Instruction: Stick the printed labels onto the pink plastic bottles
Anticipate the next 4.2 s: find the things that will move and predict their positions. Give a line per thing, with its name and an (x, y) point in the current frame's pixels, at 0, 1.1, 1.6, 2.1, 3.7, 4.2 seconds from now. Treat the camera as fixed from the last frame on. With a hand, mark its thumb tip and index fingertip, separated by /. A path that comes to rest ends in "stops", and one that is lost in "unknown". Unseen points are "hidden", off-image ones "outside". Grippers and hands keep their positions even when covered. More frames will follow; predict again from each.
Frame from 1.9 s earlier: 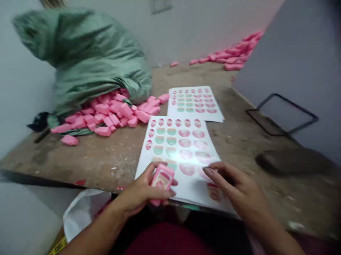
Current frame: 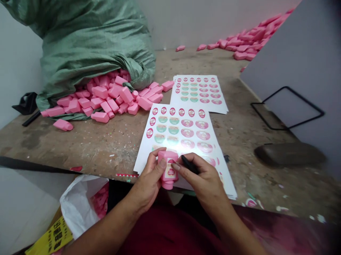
black tweezers: (188, 164) (196, 165) (210, 165) (197, 163) (193, 168) (200, 159)
pink and cream label: (171, 169) (171, 173) (184, 171) (178, 170) (167, 170) (164, 168)
left hand: (167, 156)/(166, 151) (164, 156)/(171, 155) (163, 157)/(168, 152) (164, 156)/(166, 150) (174, 169)/(164, 152) (158, 154)/(163, 152)
right hand: (174, 164)/(178, 169) (178, 163)/(182, 169) (185, 164)/(192, 167) (181, 162)/(186, 146) (178, 165)/(180, 158) (184, 157)/(189, 156)

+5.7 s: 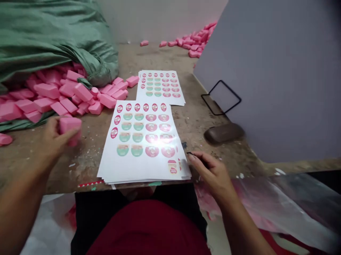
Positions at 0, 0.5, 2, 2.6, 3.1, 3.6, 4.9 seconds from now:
pink plastic bottle: hidden (167, 146) (167, 146) (166, 146) (166, 146) (166, 146) (170, 153)
black tweezers: (198, 159) (189, 164) (187, 163) (189, 165) (188, 166) (187, 166) hidden
pink and cream label: (173, 167) (173, 167) (173, 167) (173, 167) (173, 167) (173, 167) (180, 165)
right hand: (190, 156)/(187, 158) (184, 161)/(183, 164) (179, 160)/(184, 164) (181, 160)/(184, 164) (189, 158)/(196, 167) (178, 162)/(183, 165) (186, 154)/(187, 159)

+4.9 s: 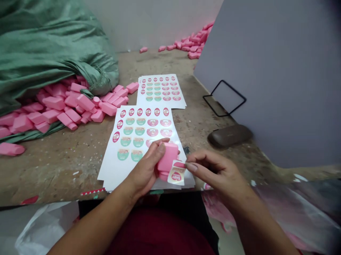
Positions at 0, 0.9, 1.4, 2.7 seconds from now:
pink plastic bottle: (167, 160) (163, 168) (161, 168) hidden
pink and cream label: (177, 173) (164, 167) (164, 166) hidden
left hand: (166, 143)/(168, 140) (156, 148)/(164, 147) (167, 159)/(164, 151) (62, 204)/(69, 194)
right hand: (183, 162)/(186, 166) (171, 159)/(176, 167) (173, 157)/(175, 160) (173, 182)/(167, 177)

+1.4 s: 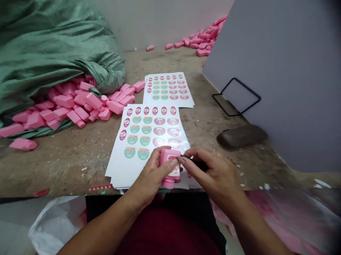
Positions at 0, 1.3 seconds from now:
left hand: (177, 158)/(172, 150) (72, 198)/(78, 189)
right hand: (182, 156)/(184, 160) (180, 182)/(175, 177)

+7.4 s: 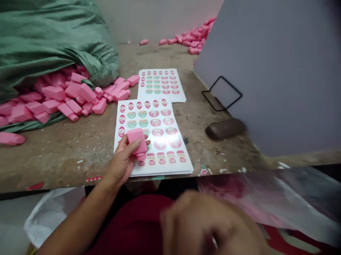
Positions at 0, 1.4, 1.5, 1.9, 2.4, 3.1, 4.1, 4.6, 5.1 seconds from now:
pink plastic bottle: (137, 144) (140, 144) (139, 144) (140, 144) (142, 147) (147, 156) (112, 179) hidden hidden
black tweezers: hidden (166, 155) (167, 155) (164, 155) hidden hidden (161, 147) (160, 150) (159, 152)
pink and cream label: hidden hidden hidden hidden (157, 160) (148, 155) (114, 178) hidden hidden
left hand: (143, 139)/(139, 134) (143, 139)/(141, 135) (142, 139)/(140, 135) (142, 138)/(141, 134) (145, 140)/(142, 134) (139, 140)/(146, 138) (114, 187)/(118, 162) (63, 122)/(67, 114) (76, 121)/(62, 112)
right hand: (169, 204)/(163, 197) (161, 153)/(161, 155) (161, 153)/(161, 155) (157, 152)/(162, 155) (161, 148)/(168, 154) (152, 145)/(159, 152) (148, 149)/(155, 146) unknown

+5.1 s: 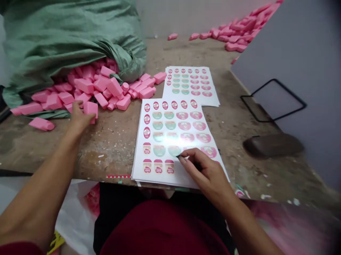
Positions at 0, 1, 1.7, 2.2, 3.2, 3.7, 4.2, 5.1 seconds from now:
pink plastic bottle: (91, 111) (158, 150) (156, 147) (166, 159) (171, 167) (85, 208) hidden hidden
black tweezers: (189, 161) (184, 164) (182, 164) hidden hidden (190, 157) (185, 159) (176, 161)
left hand: (100, 114)/(88, 103) (165, 149)/(160, 138) (158, 141)/(158, 137) (158, 140)/(166, 141) (180, 166)/(171, 149) (94, 210)/(103, 182) (98, 104)/(97, 99) (146, 137)/(152, 134)
right hand: (181, 159)/(180, 160) (178, 160)/(177, 162) (175, 160)/(181, 165) (181, 155)/(182, 161) (188, 150)/(187, 152) (176, 156)/(180, 151) (167, 161)/(167, 160) (171, 157)/(170, 159)

